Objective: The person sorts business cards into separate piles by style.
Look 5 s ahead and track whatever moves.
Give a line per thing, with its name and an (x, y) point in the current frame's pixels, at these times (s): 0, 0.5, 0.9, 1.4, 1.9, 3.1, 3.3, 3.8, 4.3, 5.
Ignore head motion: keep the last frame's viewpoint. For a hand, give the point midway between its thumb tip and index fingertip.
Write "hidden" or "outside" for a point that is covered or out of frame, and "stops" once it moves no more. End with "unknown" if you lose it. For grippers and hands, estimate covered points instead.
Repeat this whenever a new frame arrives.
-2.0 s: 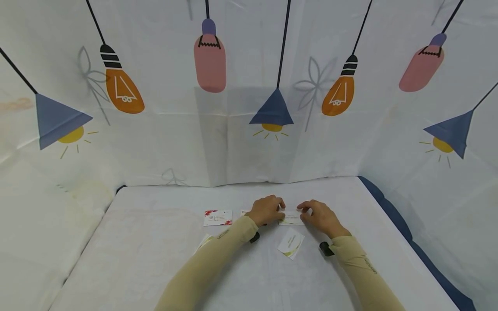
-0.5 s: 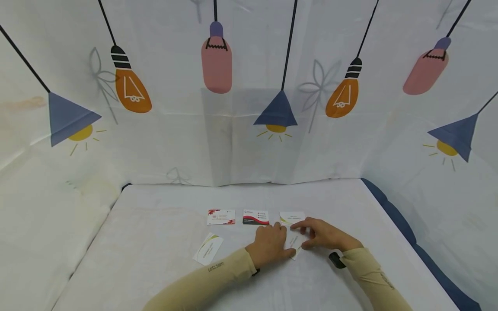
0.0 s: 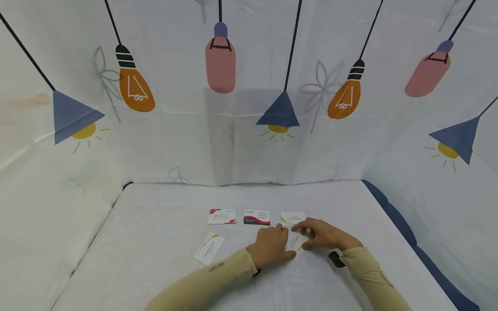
white business card with yellow-green curves: (295, 243) (295, 243) (295, 243) (295, 242) (296, 241) (300, 241) (300, 240) (302, 224) (298, 217) (295, 218)
left hand: (289, 249) (289, 250) (291, 251) (291, 251) (291, 251) (292, 243) (293, 241) (295, 222) (291, 213) (287, 215)
right hand: (300, 242) (300, 242) (300, 242) (300, 241) (303, 240) (311, 242) (313, 241) (314, 225) (309, 216) (305, 218)

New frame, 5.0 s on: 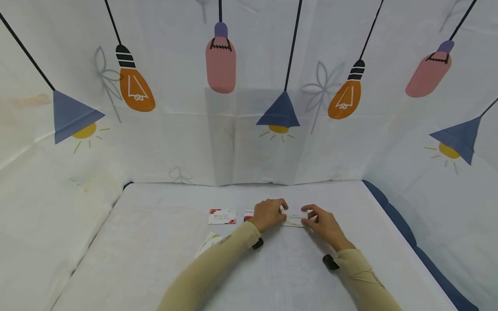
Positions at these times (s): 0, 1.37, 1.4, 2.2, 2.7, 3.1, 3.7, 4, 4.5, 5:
left hand: (287, 215) (286, 216) (286, 216) (280, 221) (239, 224) (211, 236) (199, 256) (201, 259) stops
right hand: (305, 218) (304, 221) (304, 221) (292, 218) (265, 227) (245, 238) (228, 245) (222, 240) (220, 239) (217, 241)

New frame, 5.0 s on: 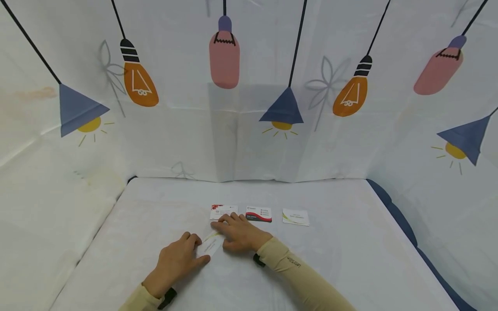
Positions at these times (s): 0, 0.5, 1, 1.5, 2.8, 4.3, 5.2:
white business card with yellow-green curves: (211, 244) (209, 247) (211, 248) (211, 249) (222, 245) (272, 218) (295, 213)
left hand: (203, 257) (202, 256) (201, 257) (199, 254) (210, 246) (264, 216) (288, 210)
right hand: (218, 237) (218, 242) (221, 245) (221, 247) (232, 246) (284, 220) (307, 215)

